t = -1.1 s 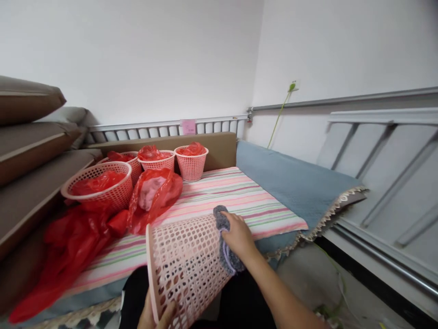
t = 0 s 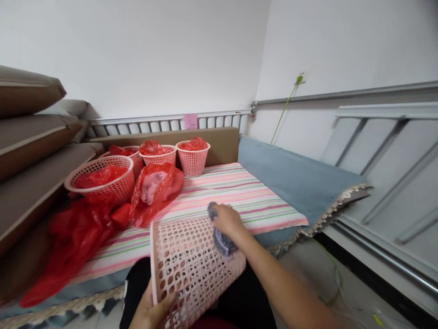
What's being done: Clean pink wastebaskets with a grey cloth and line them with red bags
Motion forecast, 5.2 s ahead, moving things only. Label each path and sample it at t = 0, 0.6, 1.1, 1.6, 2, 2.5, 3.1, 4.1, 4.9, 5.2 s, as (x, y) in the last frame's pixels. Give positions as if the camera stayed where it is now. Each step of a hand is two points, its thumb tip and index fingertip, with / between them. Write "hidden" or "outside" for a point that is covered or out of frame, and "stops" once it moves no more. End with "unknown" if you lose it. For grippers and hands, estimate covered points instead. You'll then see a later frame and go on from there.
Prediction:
pink mesh wastebasket: (193, 265) (176, 227) (176, 234) (175, 233) (180, 234) (183, 229) (180, 242) (183, 243) (181, 247) (185, 242)
grey cloth with purple trim: (220, 232) (209, 225) (191, 237) (194, 223) (214, 217) (160, 242) (211, 218) (219, 222) (197, 234) (222, 227)
left hand: (176, 285)/(164, 258) (176, 262)/(167, 232) (172, 251)/(160, 229) (172, 259)/(160, 236) (171, 239)/(156, 221) (174, 257)/(160, 233) (173, 242)/(159, 225) (177, 261)/(159, 240) (177, 268)/(159, 244) (175, 263)/(162, 239)
right hand: (216, 222)/(209, 214) (210, 218)/(205, 197) (189, 227)/(184, 207) (194, 216)/(187, 201) (214, 208)/(211, 196) (153, 227)/(144, 210) (212, 208)/(208, 197) (219, 210)/(215, 198) (197, 221)/(190, 205) (222, 215)/(220, 202)

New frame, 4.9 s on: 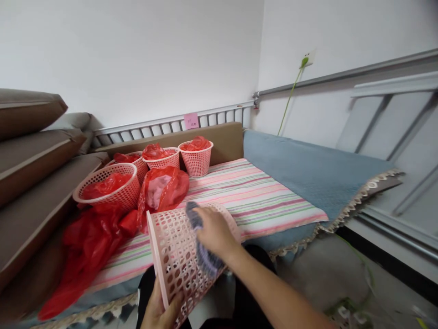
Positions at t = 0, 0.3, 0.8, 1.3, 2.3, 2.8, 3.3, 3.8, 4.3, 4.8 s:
pink mesh wastebasket: (188, 258) (192, 253) (204, 247) (193, 252) (188, 259) (190, 260) (192, 258) (189, 263) (192, 263) (193, 264)
grey cloth with purple trim: (204, 242) (231, 232) (169, 273) (236, 235) (223, 236) (195, 248) (236, 238) (229, 245) (205, 245) (225, 242)
left hand: (183, 283)/(165, 255) (181, 278)/(168, 250) (174, 277)/(163, 248) (183, 281)/(167, 253) (181, 281)/(166, 253) (178, 291)/(172, 260) (182, 301)/(182, 271) (181, 270)/(171, 242) (182, 291)/(177, 268) (180, 301)/(184, 276)
right hand: (203, 229)/(195, 211) (230, 219)/(227, 204) (166, 248)/(157, 222) (233, 223)/(228, 207) (222, 224)/(216, 208) (191, 232)/(185, 211) (231, 224)/(227, 208) (225, 230)/(219, 213) (204, 232)/(195, 213) (219, 227)/(212, 213)

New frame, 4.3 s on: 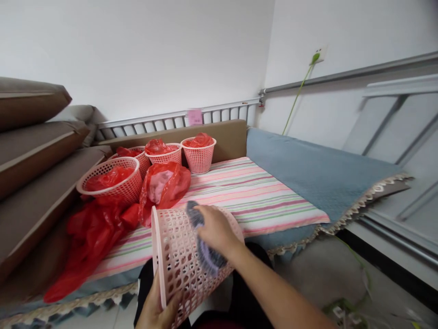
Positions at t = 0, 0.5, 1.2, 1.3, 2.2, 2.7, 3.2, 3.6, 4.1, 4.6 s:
pink mesh wastebasket: (192, 258) (192, 259) (192, 255) (191, 257) (186, 226) (210, 256) (213, 248) (212, 240) (209, 259) (215, 251)
grey cloth with purple trim: (205, 240) (225, 239) (179, 232) (177, 242) (156, 268) (184, 259) (187, 230) (175, 255) (189, 230) (181, 253)
left hand: (182, 283)/(177, 261) (179, 294)/(184, 270) (180, 286)/(179, 247) (180, 287)/(180, 248) (168, 266)/(173, 265) (187, 260)/(190, 236) (178, 270)/(180, 262) (178, 260)/(183, 248) (171, 257)/(176, 251) (173, 241)/(179, 232)
right hand: (204, 228)/(196, 209) (219, 224)/(213, 209) (172, 214)/(168, 206) (170, 225)/(164, 214) (157, 261)/(148, 238) (182, 243)/(175, 221) (183, 215)/(179, 201) (174, 248)/(167, 222) (183, 213)/(179, 203) (181, 235)/(176, 216)

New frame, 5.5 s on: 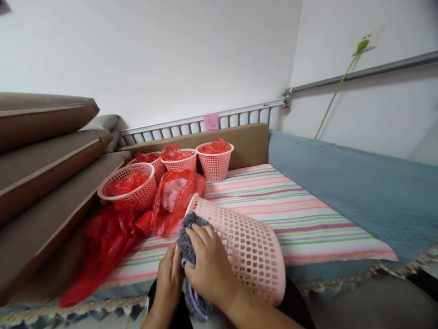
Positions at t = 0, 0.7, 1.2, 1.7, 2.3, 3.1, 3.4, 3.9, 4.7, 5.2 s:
pink mesh wastebasket: (234, 253) (224, 292) (228, 290) (216, 285) (222, 270) (225, 277) (221, 278) (214, 289) (209, 290) (213, 280)
grey cloth with purple trim: (192, 263) (212, 255) (209, 275) (201, 254) (186, 275) (189, 285) (197, 259) (200, 269) (201, 263) (188, 275)
left hand: (180, 246)/(187, 242) (186, 270)/(187, 289) (189, 257)/(192, 274) (167, 263)/(178, 265) (162, 262)/(173, 267) (174, 254)/(179, 271) (163, 266)/(172, 257) (167, 266)/(173, 281) (167, 270)/(166, 291) (161, 259)/(173, 256)
right hand: (190, 255)/(184, 230) (207, 234)/(201, 218) (206, 251)/(199, 230) (197, 235)/(194, 216) (184, 263)/(178, 236) (193, 271)/(183, 241) (194, 242)/(187, 220) (192, 252)/(184, 230) (198, 242)/(191, 221) (185, 261)/(177, 235)

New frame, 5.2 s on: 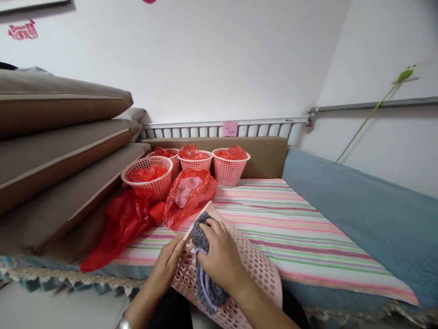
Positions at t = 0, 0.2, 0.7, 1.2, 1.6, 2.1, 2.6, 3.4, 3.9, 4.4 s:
pink mesh wastebasket: (229, 272) (227, 269) (232, 264) (227, 271) (226, 273) (224, 271) (228, 260) (226, 278) (227, 264) (227, 276)
grey cloth with purple trim: (206, 262) (208, 253) (200, 270) (213, 247) (216, 250) (210, 252) (198, 273) (213, 250) (203, 261) (215, 250)
left hand: (184, 243)/(191, 243) (172, 257)/(177, 257) (187, 238)/(193, 247) (179, 257)/(184, 269) (188, 247)/(186, 265) (179, 248)/(188, 248) (183, 247)/(188, 259) (183, 250)/(187, 264) (177, 238)/(189, 243) (183, 249)/(187, 266)
right hand: (204, 249)/(198, 225) (206, 236)/(201, 214) (199, 258)/(190, 235) (208, 231)/(202, 212) (213, 233)/(205, 215) (207, 237)/(199, 218) (197, 256)/(187, 234) (209, 234)/(202, 215) (197, 247)/(192, 228) (210, 232)/(204, 214)

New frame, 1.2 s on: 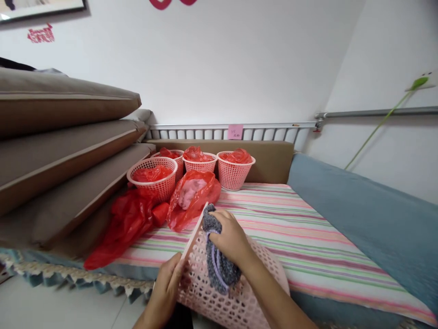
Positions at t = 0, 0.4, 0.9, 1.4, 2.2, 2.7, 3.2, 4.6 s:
pink mesh wastebasket: (233, 276) (231, 278) (229, 276) (233, 264) (231, 283) (232, 269) (232, 281) (229, 239)
grey cloth with purple trim: (218, 250) (221, 254) (215, 256) (203, 276) (218, 253) (208, 264) (220, 254) (203, 266)
left hand: (184, 259)/(188, 271) (193, 249)/(190, 267) (184, 249)/(192, 250) (188, 249)/(193, 262) (188, 252)/(191, 266) (182, 240)/(193, 246) (188, 251)/(191, 268) (188, 240)/(194, 241)
right hand: (214, 234)/(207, 214) (218, 236)/(210, 217) (212, 240)/(204, 220) (203, 258)/(193, 236) (214, 237)/(207, 217) (202, 250)/(197, 230) (215, 235)/(209, 216) (198, 259)/(190, 238)

